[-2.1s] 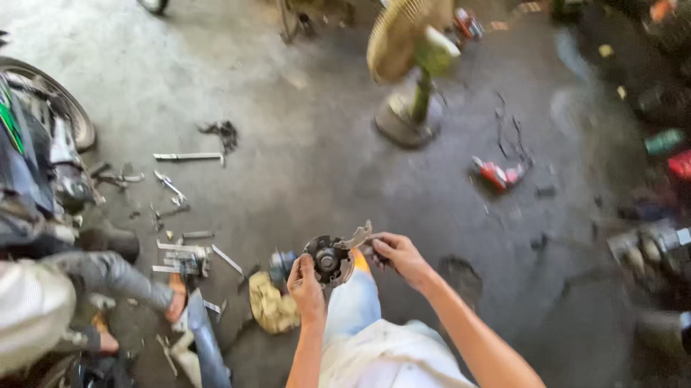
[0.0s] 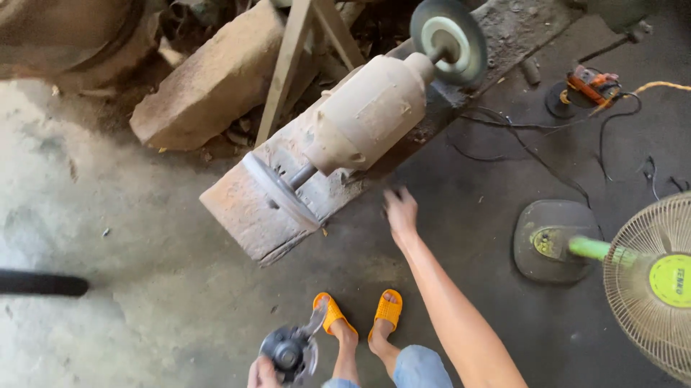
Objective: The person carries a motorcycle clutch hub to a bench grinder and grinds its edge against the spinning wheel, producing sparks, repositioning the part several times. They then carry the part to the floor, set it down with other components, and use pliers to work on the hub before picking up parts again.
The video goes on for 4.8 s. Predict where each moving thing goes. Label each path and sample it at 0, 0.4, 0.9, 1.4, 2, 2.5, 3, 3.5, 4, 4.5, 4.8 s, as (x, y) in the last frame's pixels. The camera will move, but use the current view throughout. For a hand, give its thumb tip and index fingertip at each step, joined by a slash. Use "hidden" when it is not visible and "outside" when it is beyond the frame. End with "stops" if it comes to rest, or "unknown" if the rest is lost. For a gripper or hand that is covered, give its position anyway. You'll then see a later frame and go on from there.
round black and silver clutch hub: (288, 355) (294, 301) (287, 274) (286, 253) (287, 240) (285, 241) (285, 242) (285, 242) (275, 254) (285, 245) (284, 239)
left hand: (268, 346)/(273, 345) (276, 308)/(281, 303) (270, 268)/(276, 267) (275, 250)/(275, 245) (276, 237)/(276, 231) (276, 239)/(276, 233) (275, 238)/(275, 232) (275, 239)/(276, 232) (267, 258)/(263, 247) (275, 244)/(273, 234) (274, 236)/(272, 228)
right hand: (384, 190)/(384, 190) (418, 281)/(408, 282) (325, 258)/(326, 265) (323, 242)/(325, 244) (324, 228)/(323, 230) (321, 226)/(321, 230) (320, 226)/(319, 229) (319, 226)/(318, 229) (314, 244)/(314, 247) (324, 232)/(324, 237) (321, 227)/(320, 231)

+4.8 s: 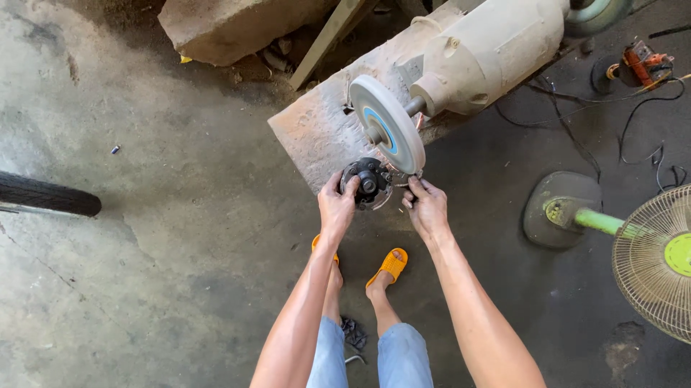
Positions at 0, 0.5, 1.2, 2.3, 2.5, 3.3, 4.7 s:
round black and silver clutch hub: (367, 184) (368, 182) (375, 248) (402, 321) (405, 336) (402, 285) (397, 260)
left hand: (357, 180)/(353, 171) (357, 179)/(353, 170) (366, 243)/(364, 229) (402, 291)/(410, 293) (404, 303)/(411, 306) (393, 263)/(396, 268) (393, 243)/(388, 249)
right hand: (411, 176)/(410, 179) (411, 174)/(409, 178) (400, 232)/(400, 223) (425, 290)/(431, 319) (429, 313)/(409, 321) (427, 280)/(417, 269) (403, 244)/(410, 238)

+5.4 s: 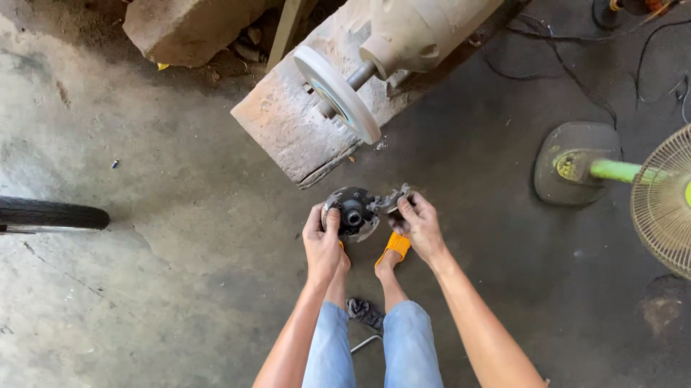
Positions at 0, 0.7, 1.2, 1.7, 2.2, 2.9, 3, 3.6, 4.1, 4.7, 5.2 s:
round black and silver clutch hub: (352, 214) (334, 164) (335, 161) (337, 164) (338, 163) (335, 164) (331, 168) (335, 170) (336, 161) (338, 162) (325, 196)
left hand: (338, 204)/(339, 202) (321, 162)/(319, 159) (324, 161)/(321, 156) (326, 162)/(322, 158) (327, 162)/(321, 157) (323, 164)/(318, 158) (322, 173)/(316, 164) (326, 176)/(322, 167) (326, 166)/(320, 157) (330, 168)/(324, 159) (317, 208)/(309, 196)
right hand: (401, 197)/(395, 202) (378, 153)/(375, 152) (381, 146)/(379, 146) (381, 145)/(380, 146) (380, 146)/(380, 146) (377, 148)/(375, 147) (374, 155)/(372, 153) (382, 158)/(378, 156) (380, 145)/(377, 146) (381, 144)/(381, 146) (370, 181)/(369, 179)

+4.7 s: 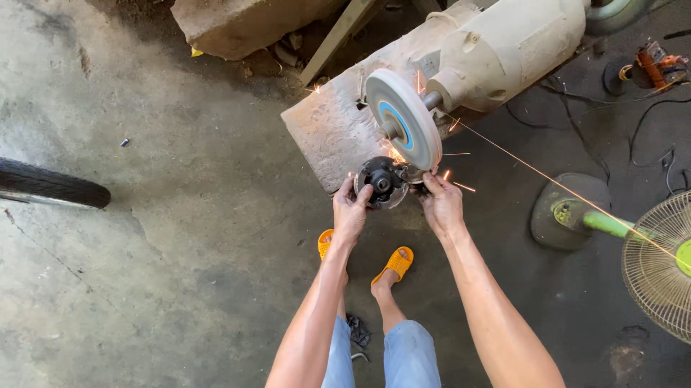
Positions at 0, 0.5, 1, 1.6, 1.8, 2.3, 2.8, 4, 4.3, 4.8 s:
round black and silver clutch hub: (381, 183) (370, 215) (401, 276) (411, 287) (414, 285) (417, 287) (409, 281) (419, 315) (418, 255) (415, 260)
left hand: (375, 188)/(370, 179) (361, 226)/(355, 213) (388, 279)/(386, 264) (397, 273)/(402, 268) (399, 272)/(405, 266) (404, 273)/(409, 268) (395, 268)/(399, 263) (418, 284)/(419, 293) (398, 252)/(404, 248) (408, 235)/(402, 249)
right hand: (425, 172)/(424, 174) (415, 207)/(413, 205) (427, 259)/(424, 253) (433, 268)/(431, 259) (441, 267)/(438, 259) (436, 275)/(435, 272) (466, 263)/(466, 251) (446, 294)/(422, 286) (428, 275)/(419, 288) (431, 266)/(432, 266)

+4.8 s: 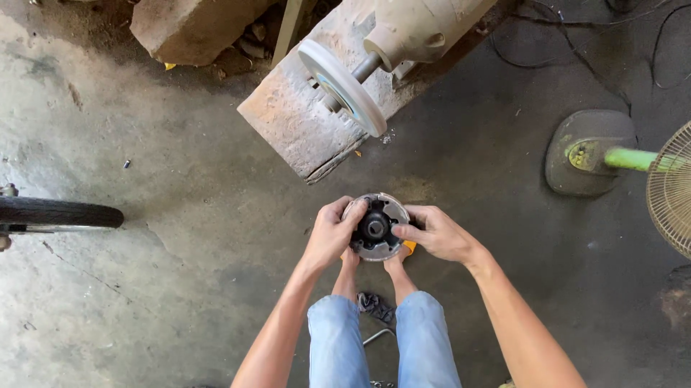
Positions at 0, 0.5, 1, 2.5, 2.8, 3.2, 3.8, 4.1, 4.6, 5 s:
round black and silver clutch hub: (376, 227) (373, 226) (370, 225) (346, 159) (346, 159) (348, 158) (346, 156) (345, 156) (340, 162) (345, 174)
left hand: (364, 204)/(364, 219) (364, 208)/(363, 214) (360, 207)/(358, 215) (336, 164)/(332, 157) (338, 164)/(333, 157) (339, 164)/(334, 157) (340, 160)/(334, 153) (338, 160)/(333, 153) (333, 171)/(327, 164) (340, 184)/(331, 170)
right hand: (390, 232)/(397, 232) (381, 212)/(384, 197) (376, 208)/(384, 200) (389, 138)/(387, 141) (389, 136)/(386, 139) (391, 138)/(389, 137) (390, 135)/(387, 136) (388, 135)/(387, 136) (383, 145)/(380, 146) (390, 158)/(387, 155)

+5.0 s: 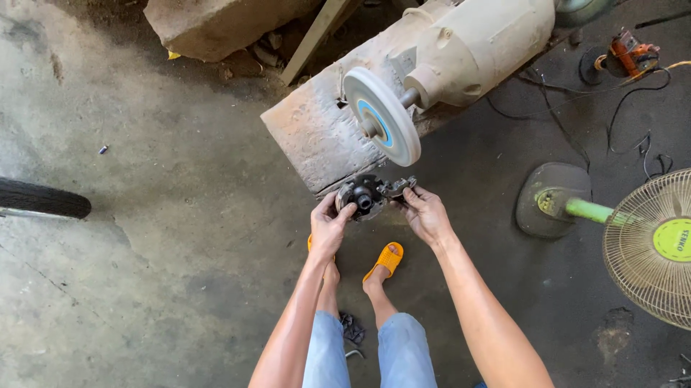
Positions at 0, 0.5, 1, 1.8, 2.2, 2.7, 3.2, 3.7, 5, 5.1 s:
round black and silver clutch hub: (362, 198) (364, 182) (364, 184) (365, 182) (360, 201) (362, 180) (362, 177) (359, 223) (419, 281) (424, 275)
left hand: (358, 208)/(351, 193) (357, 188)/(350, 180) (358, 190)/(351, 182) (357, 189)/(350, 180) (355, 211)/(348, 197) (356, 184)/(349, 176) (355, 181)/(347, 172) (352, 228)/(348, 214) (413, 269)/(418, 252) (428, 284)/(411, 226)
right hand: (406, 189)/(401, 185) (409, 169)/(405, 171) (409, 170)/(405, 173) (409, 167)/(406, 170) (405, 193)/(402, 188) (407, 173)/(403, 172) (406, 169)/(403, 169) (410, 213)/(412, 205) (448, 271)/(427, 270) (451, 287)/(442, 290)

